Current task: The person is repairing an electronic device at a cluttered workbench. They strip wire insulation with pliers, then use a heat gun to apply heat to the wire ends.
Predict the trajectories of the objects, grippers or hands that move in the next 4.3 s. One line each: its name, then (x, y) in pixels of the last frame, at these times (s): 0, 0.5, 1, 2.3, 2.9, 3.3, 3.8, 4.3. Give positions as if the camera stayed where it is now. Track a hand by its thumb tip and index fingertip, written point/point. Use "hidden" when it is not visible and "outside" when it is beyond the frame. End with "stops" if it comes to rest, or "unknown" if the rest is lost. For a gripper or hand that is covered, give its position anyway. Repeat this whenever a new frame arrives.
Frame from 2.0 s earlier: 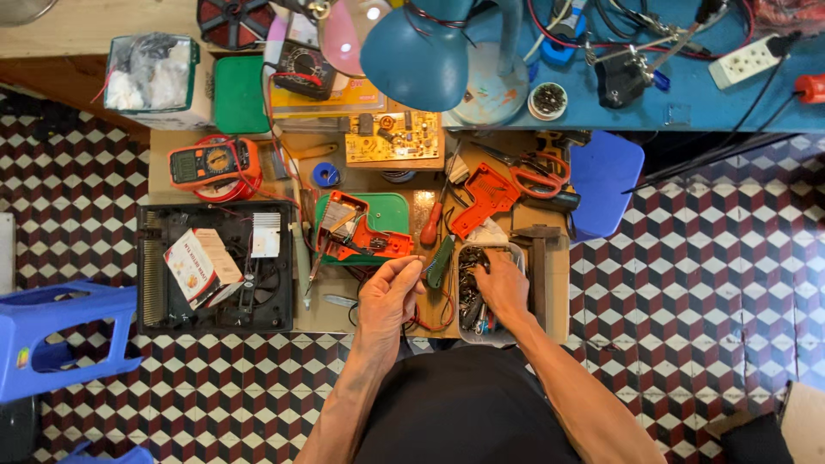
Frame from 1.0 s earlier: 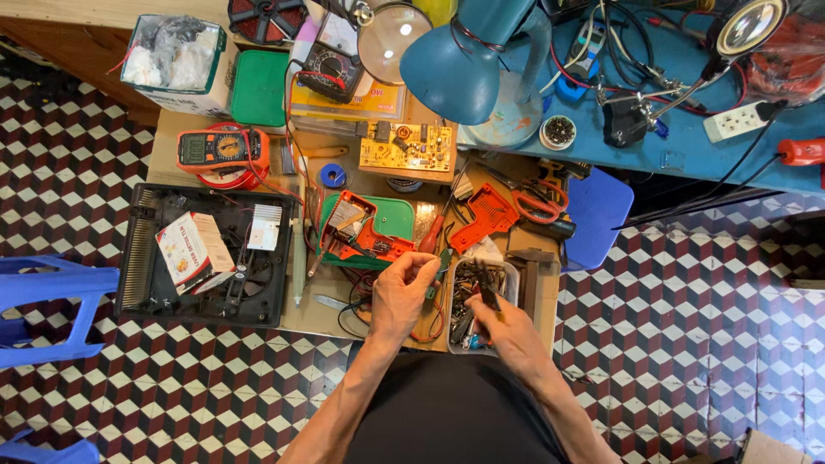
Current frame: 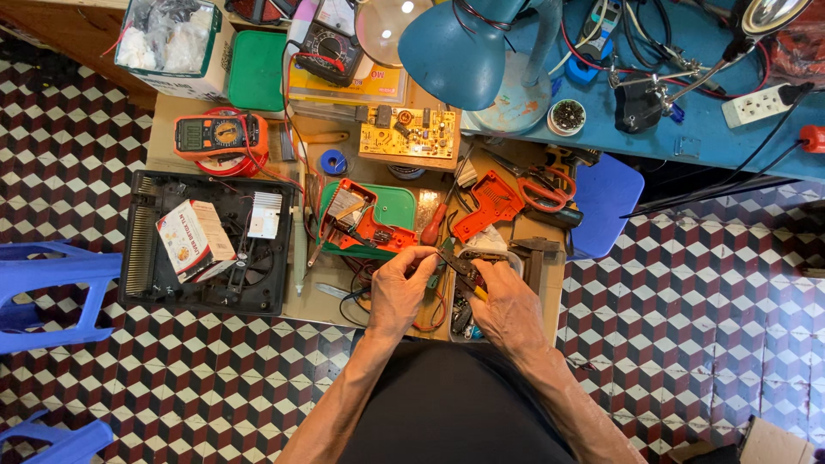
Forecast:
yellow-handled wire stripping pliers: (469, 277) (474, 276) hidden (499, 175) (496, 165) (470, 195) (459, 195) (469, 193)
black electrical wire: (429, 313) (435, 311) hidden (429, 255) (412, 224) (410, 222) (410, 231) (423, 241)
left hand: (434, 258)/(437, 251) (443, 259)/(440, 258) (456, 261)/(456, 264) (435, 183)/(451, 187) (437, 165)/(444, 169) (434, 158)/(440, 167) (433, 164)/(438, 176) (452, 181)/(457, 191)
right hand: (471, 291)/(476, 264) (485, 290)/(489, 281) (501, 265)/(502, 281) (463, 186)/(466, 176) (467, 163)/(459, 164) (464, 199)/(468, 198) (449, 201)/(462, 182) (462, 204)/(477, 179)

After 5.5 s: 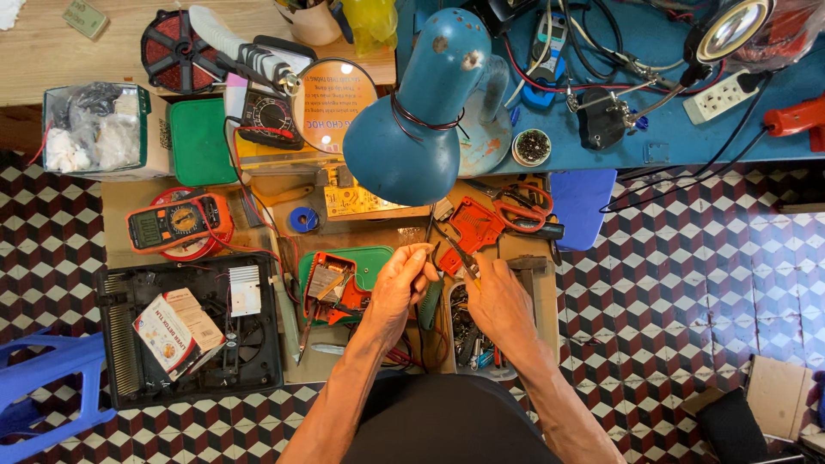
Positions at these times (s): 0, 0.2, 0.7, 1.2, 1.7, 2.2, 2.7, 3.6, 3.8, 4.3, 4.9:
yellow-handled wire stripping pliers: (468, 263) (453, 272) (448, 276) (441, 270) (445, 274) (445, 273) (445, 272) (444, 273) (443, 273) (450, 275) (555, 239)
left hand: (419, 252)/(433, 252) (416, 250)/(425, 249) (412, 251)/(418, 254) (408, 250)/(416, 248) (410, 254)/(417, 253) (413, 256)/(419, 256) (409, 253)/(416, 254) (410, 252)/(415, 253) (409, 252)/(415, 253) (414, 254)/(420, 258) (426, 278)/(426, 285)
right hand: (466, 274)/(476, 258) (450, 281)/(457, 262) (441, 280)/(448, 273) (437, 286)/(449, 253) (432, 285)/(447, 256) (433, 285)/(445, 254) (432, 286)/(445, 256) (438, 290)/(447, 260) (438, 290)/(446, 260) (450, 286)/(450, 266) (537, 242)/(536, 258)

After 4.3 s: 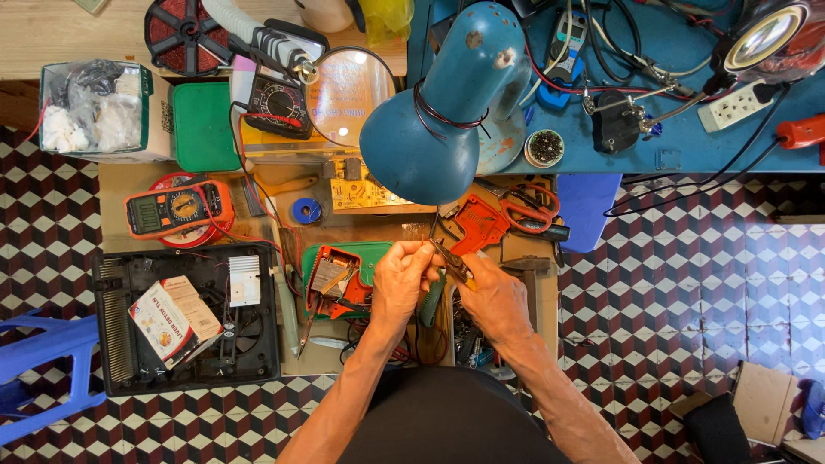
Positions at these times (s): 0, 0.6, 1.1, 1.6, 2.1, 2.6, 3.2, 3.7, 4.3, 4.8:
yellow-handled wire stripping pliers: (460, 269) (566, 237) (488, 303) (478, 325) (478, 325) (478, 325) (478, 325) (478, 325) (478, 325) hidden
black electrical wire: (416, 320) (439, 321) (421, 323) (417, 337) (431, 324) (421, 339) (455, 342) (425, 348) (417, 379) (396, 335)
green utility knife: (432, 300) (432, 300) (432, 300) (432, 300) (432, 300) (432, 300) (432, 300) (432, 300) (450, 284) (464, 359)
left hand: (427, 247)/(432, 251) (438, 271)/(438, 278) (428, 264)/(433, 268) (428, 272)/(443, 283) (426, 270)/(438, 271) (432, 282)/(448, 282) (442, 310)/(450, 299) (417, 307)/(420, 299) (397, 341)/(404, 330) (381, 283)/(396, 279)
right hand: (461, 280)/(462, 260) (549, 239)/(546, 255) (480, 313)/(492, 295) (453, 269)/(446, 266) (461, 270)/(455, 268) (471, 260)/(459, 257) (456, 279)/(452, 286) (499, 284)/(500, 295) (428, 296)/(458, 274) (491, 351)/(460, 337)

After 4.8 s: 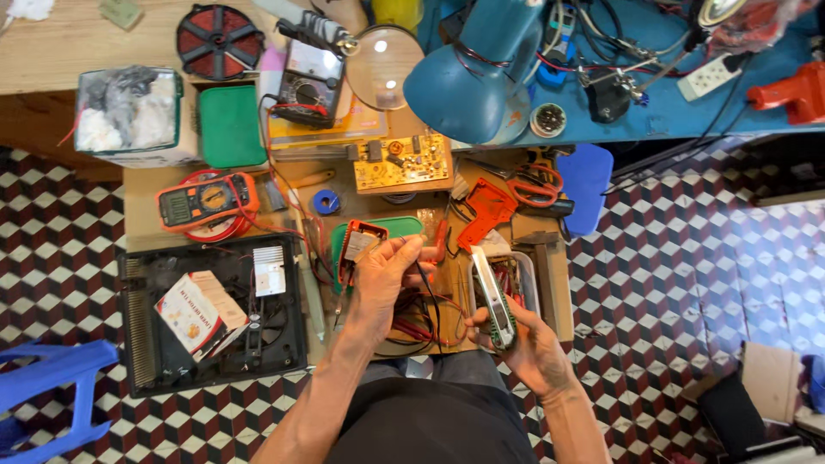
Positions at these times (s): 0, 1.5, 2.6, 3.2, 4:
green utility knife: (494, 307) (478, 246) (484, 257) (488, 257) (492, 254)
left hand: (415, 240)/(425, 242) (435, 211)/(437, 215) (445, 215)/(448, 217) (444, 214)/(452, 218) (446, 214)/(450, 228)
right hand: (515, 304)/(484, 299) (484, 219)/(455, 216) (475, 219)/(452, 212) (476, 216)/(455, 219) (481, 218)/(459, 214)

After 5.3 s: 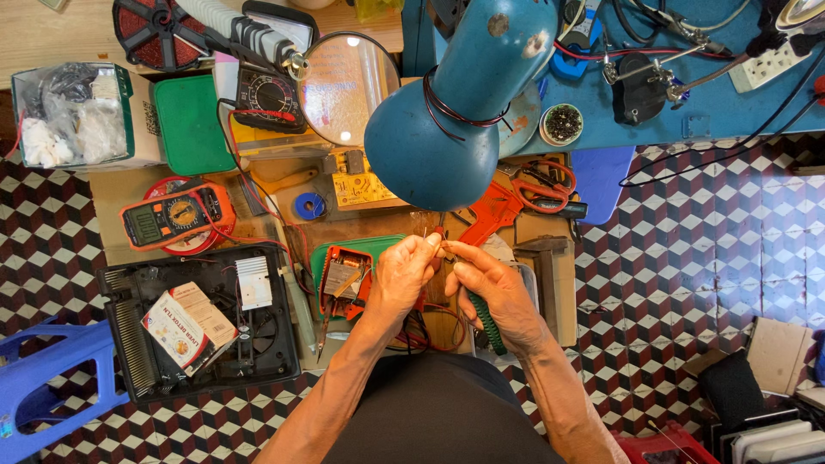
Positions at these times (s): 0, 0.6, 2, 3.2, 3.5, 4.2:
black electrical wire: (418, 322) (416, 322) (419, 340) (446, 376) (473, 381) (596, 304)
green utility knife: (482, 312) (488, 310) (495, 286) (504, 282) (507, 291) (567, 245)
left hand: (434, 238)/(441, 259) (434, 239)/(447, 260) (443, 285)/(437, 312) (467, 345)/(466, 341) (479, 337)/(477, 343) (577, 298)/(585, 296)
right hand: (462, 265)/(444, 245) (476, 260)/(451, 239) (458, 307)/(457, 297) (494, 335)/(479, 335) (503, 372)/(511, 362) (637, 328)/(633, 313)

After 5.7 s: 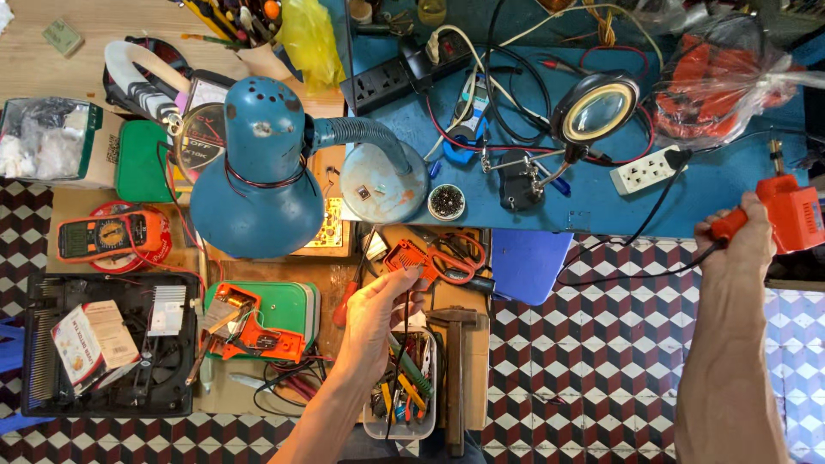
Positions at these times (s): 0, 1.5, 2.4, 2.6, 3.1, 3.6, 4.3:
black electrical wire: (405, 329) (413, 298) (409, 307) (408, 307) (389, 293) (399, 305) (398, 307)
red soldering gun with black cord: (782, 215) (506, 263) (502, 259) (504, 259) (503, 259) stops
left hand: (407, 275)/(417, 274) (428, 218)/(430, 222) (428, 217)/(430, 221) (425, 218)/(426, 223) (396, 220)/(393, 220) (425, 214)/(422, 216) (422, 216)/(422, 220)
right hand: (750, 191)/(745, 203) (472, 277)/(477, 275) (471, 270)/(475, 269) (470, 269)/(476, 268) (470, 267)/(471, 268) (471, 266)/(472, 268) (465, 270)/(470, 272)

